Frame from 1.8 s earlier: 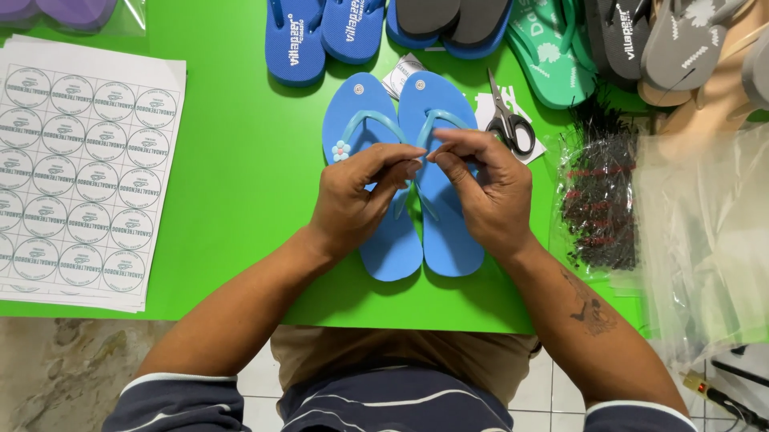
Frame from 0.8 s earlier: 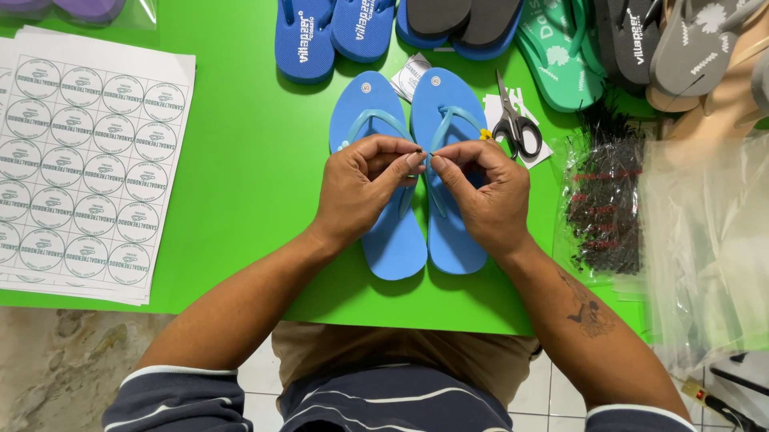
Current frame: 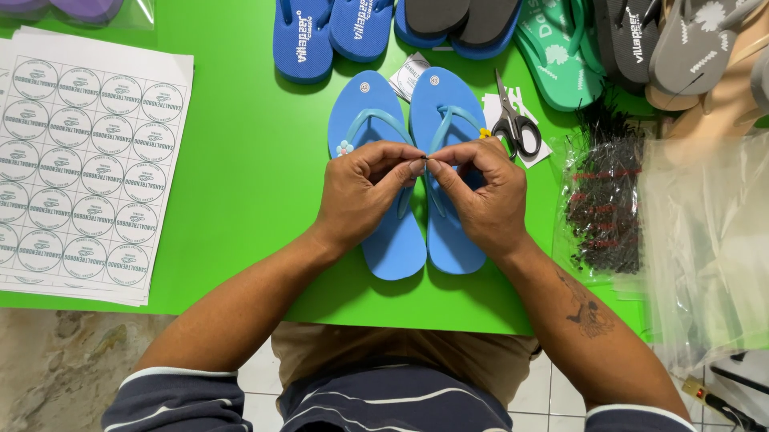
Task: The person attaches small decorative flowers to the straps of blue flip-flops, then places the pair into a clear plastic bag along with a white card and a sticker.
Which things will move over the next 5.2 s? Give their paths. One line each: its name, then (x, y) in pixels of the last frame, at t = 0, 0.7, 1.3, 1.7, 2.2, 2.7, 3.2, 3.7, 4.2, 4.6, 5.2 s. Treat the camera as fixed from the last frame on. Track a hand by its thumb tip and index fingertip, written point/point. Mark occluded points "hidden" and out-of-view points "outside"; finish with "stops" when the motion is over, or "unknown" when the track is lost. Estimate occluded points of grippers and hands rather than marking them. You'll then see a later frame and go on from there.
left hand: (421, 160)/(425, 150) (420, 159)/(423, 147) (421, 162)/(422, 157) (419, 163)/(419, 160) stops
right hand: (429, 159)/(435, 155) (436, 157)/(440, 145) (437, 160)/(449, 148) (436, 162)/(447, 161) (429, 163)/(441, 157) (429, 160)/(435, 159) stops

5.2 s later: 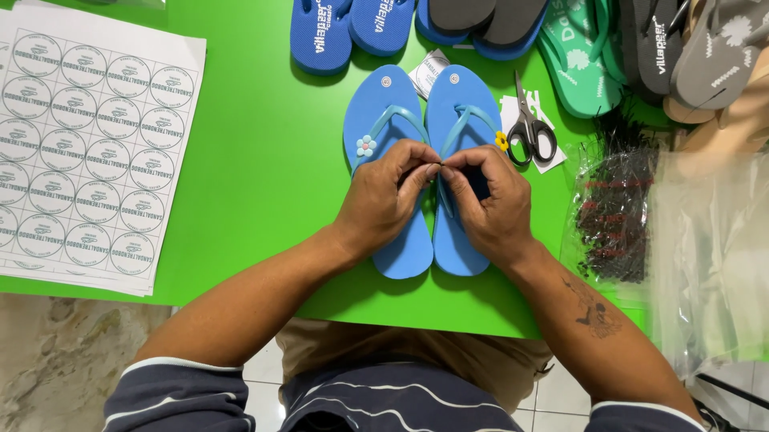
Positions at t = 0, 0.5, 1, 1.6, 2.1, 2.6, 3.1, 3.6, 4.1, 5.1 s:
right hand: (448, 164)/(451, 164) (448, 165)/(451, 164) (448, 165)/(451, 164) (453, 164)/(456, 162) (455, 162)/(456, 161) (452, 162)/(455, 161) (454, 162)/(454, 164) (451, 161)/(453, 162) (450, 160)/(450, 165) (482, 149)/(484, 149)

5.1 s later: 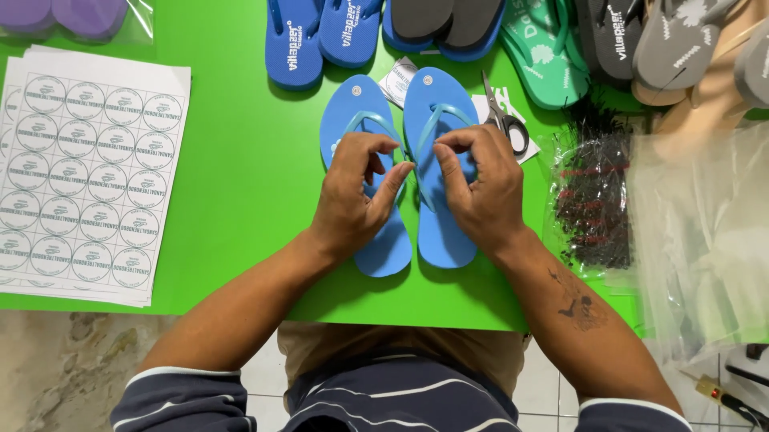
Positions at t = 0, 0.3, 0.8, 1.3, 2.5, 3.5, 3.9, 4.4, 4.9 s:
pair of light blue flip-flops with flowers: (402, 170) (402, 170) (393, 154) (370, 9) (368, 61) stops
clear plastic bag: (704, 242) (704, 242) (704, 242) (704, 242) (704, 242) (729, 230) (723, 226) stops
left hand: (406, 164)/(392, 144) (440, 172)/(396, 118) (404, 144)/(408, 100) outside (490, 181)/(499, 151) (543, 266)/(576, 208) (545, 268)/(563, 210) (549, 268)/(572, 196) (562, 167)/(559, 131)
right hand: (438, 144)/(442, 143) (464, 129)/(482, 117) (526, 148)/(516, 112) (519, 170)/(499, 136) (630, 258)/(690, 236) (674, 216)/(673, 217) (674, 212)/(663, 223) (601, 209)/(662, 207) (602, 209)/(662, 207)

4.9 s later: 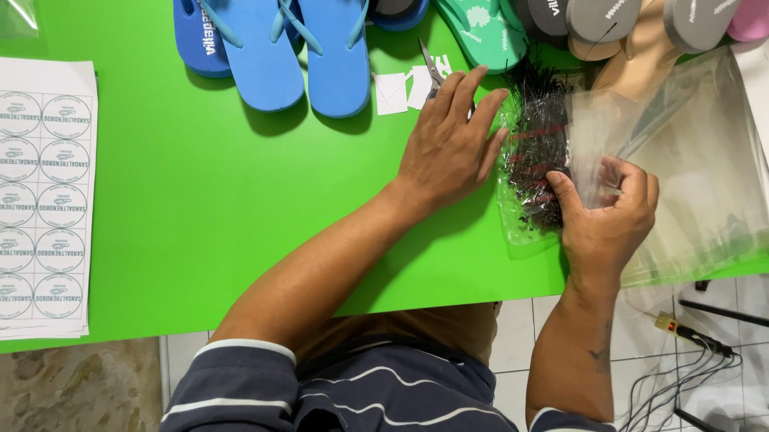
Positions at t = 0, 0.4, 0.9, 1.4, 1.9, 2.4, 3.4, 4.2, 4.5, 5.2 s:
clear plastic bag: (664, 176) (663, 176) (664, 173) (663, 174) (666, 175) (665, 174) (667, 176) (674, 194) (585, 189) (480, 187)
white folded header card with holes: hidden hidden hidden hidden hidden hidden hidden (759, 126) (759, 126) (612, 164)
left hand: (508, 133)/(500, 97) (520, 118)/(516, 120) (521, 107)/(522, 101) (523, 116)/(524, 99) (501, 118)/(528, 126) (515, 125)/(511, 142) (518, 130)/(524, 122) (571, 247)/(581, 196) (547, 177)/(545, 132) (393, 155)/(401, 145)
right hand: (551, 172)/(607, 164) (551, 171)/(606, 165) (551, 171)/(603, 165) (550, 171)/(604, 165) (551, 170)/(604, 166) (551, 171)/(603, 166) (553, 171)/(605, 167) (754, 174)/(715, 167) (584, 189)/(534, 179) (573, 176)/(641, 165)

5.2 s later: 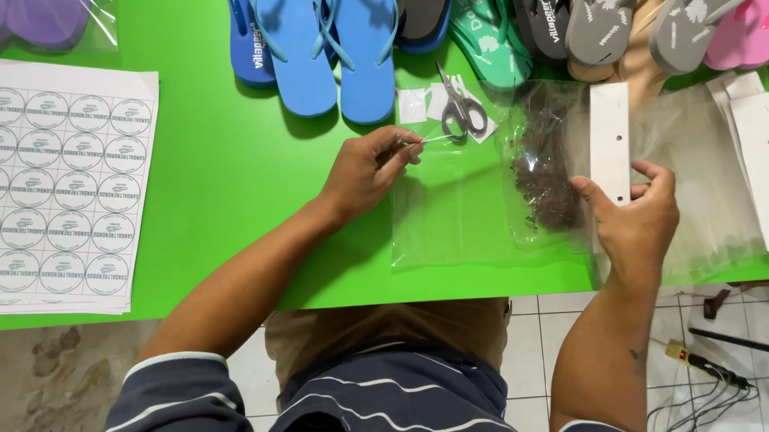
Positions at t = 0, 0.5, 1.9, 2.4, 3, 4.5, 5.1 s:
clear plastic bag: (495, 174) (385, 101) (378, 90) (315, 144) stops
white folded header card with holes: (610, 166) (546, 81) (518, 93) (444, 139) (403, 152) (427, 154) (429, 156)
left hand: (417, 150)/(424, 143) (247, 41)/(266, 48) (274, 64)/(271, 98) (394, 131)/(381, 115) (423, 144)/(397, 125) (391, 131)/(387, 121) (408, 138)/(397, 122)
right hand: (576, 177)/(637, 169) (524, 77)/(541, 81) (532, 73)/(526, 105) (452, 124)/(441, 121) (406, 178)/(419, 113) (460, 138)/(458, 107) (448, 130)/(456, 104)

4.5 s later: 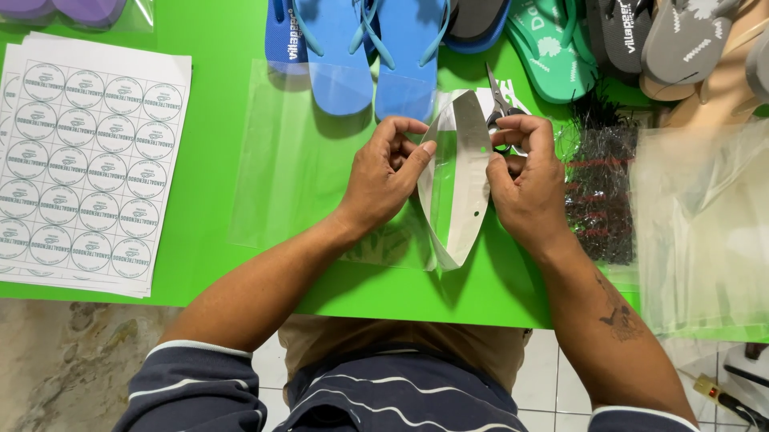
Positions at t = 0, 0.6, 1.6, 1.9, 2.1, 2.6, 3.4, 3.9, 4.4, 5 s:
pair of light blue flip-flops with flowers: (373, 41) (373, 41) (373, 41) (373, 41) (373, 41) (373, 41) (373, 41) (373, 41) (380, 24) (439, 173)
clear plastic bag: (339, 164) (339, 164) (339, 164) (340, 167) (336, 170) (337, 180) (324, 219) stops
white folded header card with holes: (463, 178) (465, 178) (471, 178) (472, 176) (466, 180) (463, 193) (441, 220) (441, 229) (440, 231) (436, 240)
left hand: (425, 144)/(422, 131) (443, 155)/(433, 135) (440, 147)/(428, 133) (441, 165)/(441, 156) (438, 164)/(440, 153) (414, 136)/(415, 131) (413, 143)/(411, 138) (384, 4)/(347, 13) outside (426, 121)/(416, 123)
right hand: (501, 158)/(504, 124) (489, 148)/(501, 119) (491, 147)/(498, 126) (506, 139)/(486, 136) (484, 146)/(479, 146) (489, 151)/(482, 155) (460, 177)/(469, 187) (450, 191)/(471, 198) (447, 193)/(469, 197) (561, 115)/(507, 119)

